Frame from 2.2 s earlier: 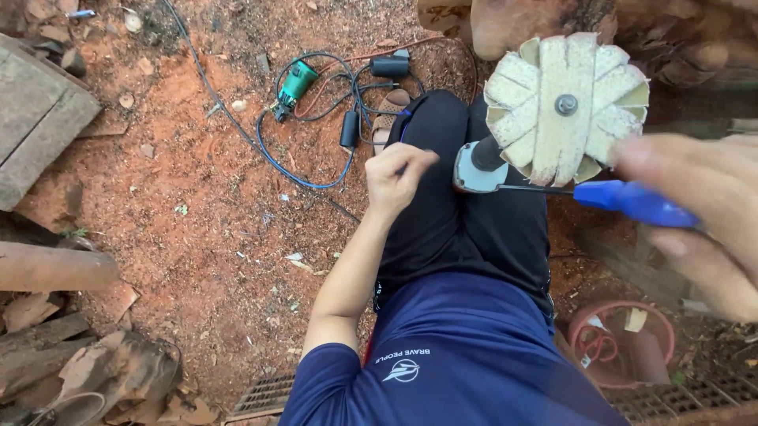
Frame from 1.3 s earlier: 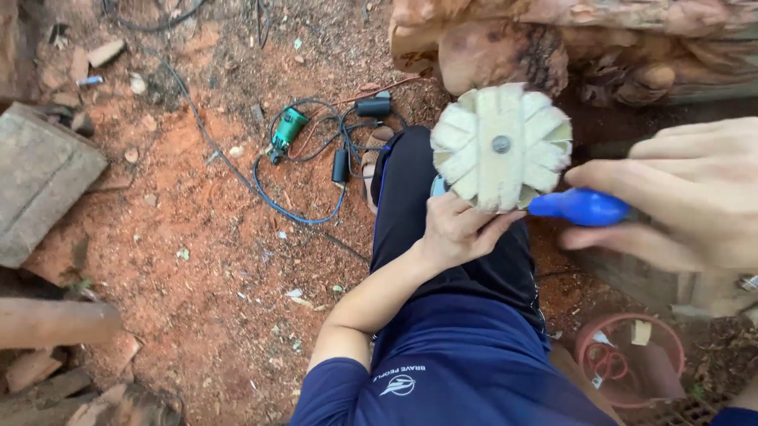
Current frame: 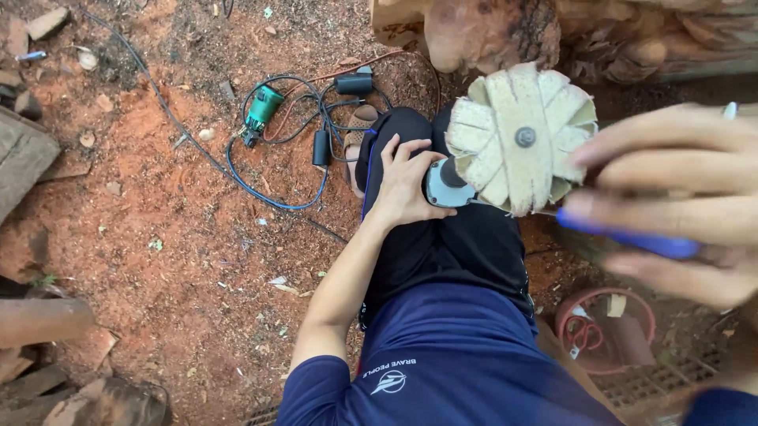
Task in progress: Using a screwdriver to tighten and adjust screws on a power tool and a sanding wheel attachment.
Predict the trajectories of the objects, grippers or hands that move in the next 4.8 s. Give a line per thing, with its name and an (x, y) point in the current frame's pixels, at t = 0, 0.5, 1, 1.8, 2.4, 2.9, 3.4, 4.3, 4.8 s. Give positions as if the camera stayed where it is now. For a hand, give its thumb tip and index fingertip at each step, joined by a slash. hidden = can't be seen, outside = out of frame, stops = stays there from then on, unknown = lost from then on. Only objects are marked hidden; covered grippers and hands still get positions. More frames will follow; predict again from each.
blue-handled screwdriver: (580, 221) (602, 258) (572, 231) (567, 203) (553, 218) (574, 201) (560, 218) (544, 218) (638, 279)
right hand: (614, 260)/(575, 218) (625, 295)/(567, 256) (676, 318)/(646, 293) (660, 200)/(638, 171) (653, 262)/(618, 261) (647, 200)/(636, 177) (655, 226)/(644, 209) (639, 275)/(613, 304) (675, 279)/(689, 295)

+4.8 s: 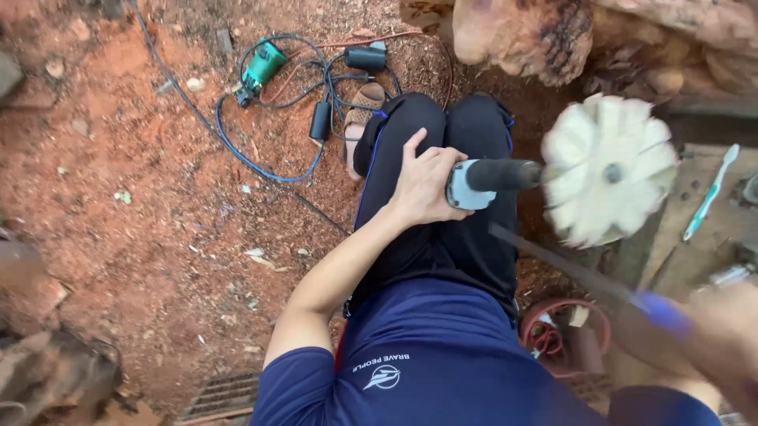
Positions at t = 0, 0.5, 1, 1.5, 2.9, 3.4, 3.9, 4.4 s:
blue-handled screwdriver: (622, 293) (606, 229) (583, 211) (582, 201) (586, 208) (653, 251) (640, 248) (648, 266)
power grinder with sanding flap wheel: (476, 181) (481, 186) (480, 187) (481, 186) (484, 186) (496, 201) stops
left hand: (467, 207)/(466, 159) (468, 208)/(477, 157) (469, 207)/(480, 158) (469, 205)/(478, 155) (473, 209)/(475, 161) (466, 214)/(493, 175) (458, 220)/(484, 177) (462, 217)/(483, 179)
right hand: (656, 299)/(666, 315) (685, 311)/(730, 307) (687, 304)/(682, 233) (675, 269)/(692, 169) (661, 231)/(618, 217) (711, 279)/(693, 276) (694, 259)/(674, 265) (703, 272)/(691, 274)

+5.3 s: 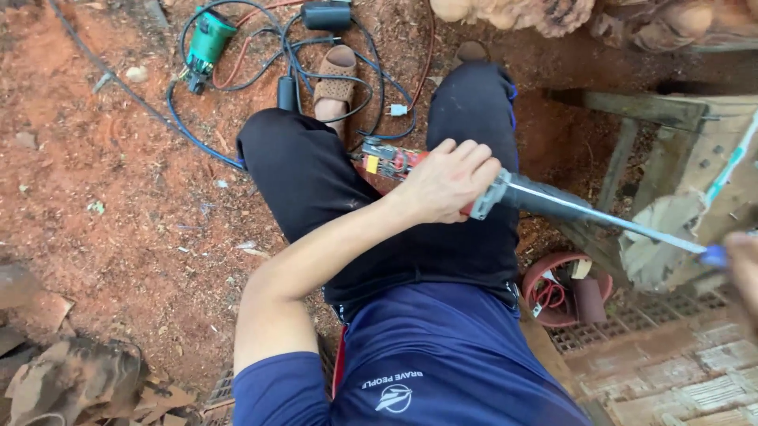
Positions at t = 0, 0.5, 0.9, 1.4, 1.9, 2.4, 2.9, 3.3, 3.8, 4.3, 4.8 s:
blue-handled screwdriver: (667, 239) (672, 235) (656, 245) (642, 254) (631, 259) (638, 259) (632, 263) (634, 264) (634, 262) (634, 263) (641, 255)
left hand: (466, 202)/(489, 169) (461, 201)/(488, 167) (464, 205)/(489, 168) (461, 213)/(491, 171) stops
right hand: (731, 251)/(712, 256) (714, 268)/(722, 258) (705, 289)/(711, 263) (685, 293)/(686, 269) (676, 286)/(675, 274) (680, 291)/(682, 265) (680, 280)/(668, 271) (687, 295)/(675, 270) (678, 305)/(677, 279) (680, 282)/(678, 278) (693, 270)/(678, 267)

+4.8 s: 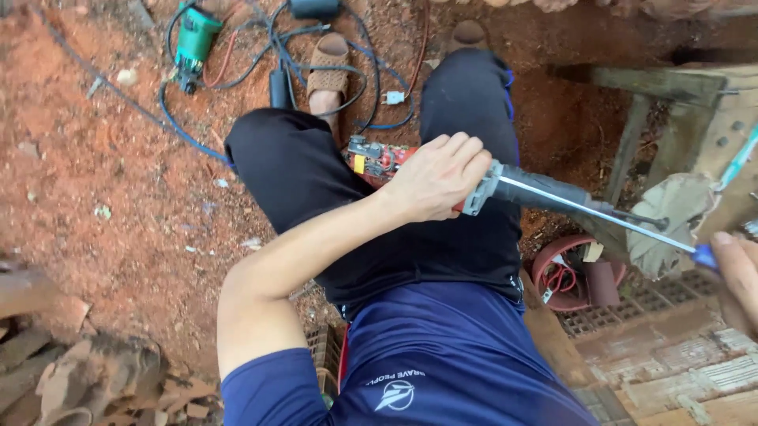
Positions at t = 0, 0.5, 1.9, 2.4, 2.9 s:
right hand: (718, 253)/(701, 250) (728, 248)/(727, 247) (699, 291)/(693, 259) (698, 284)/(713, 249) (705, 281)/(707, 246)

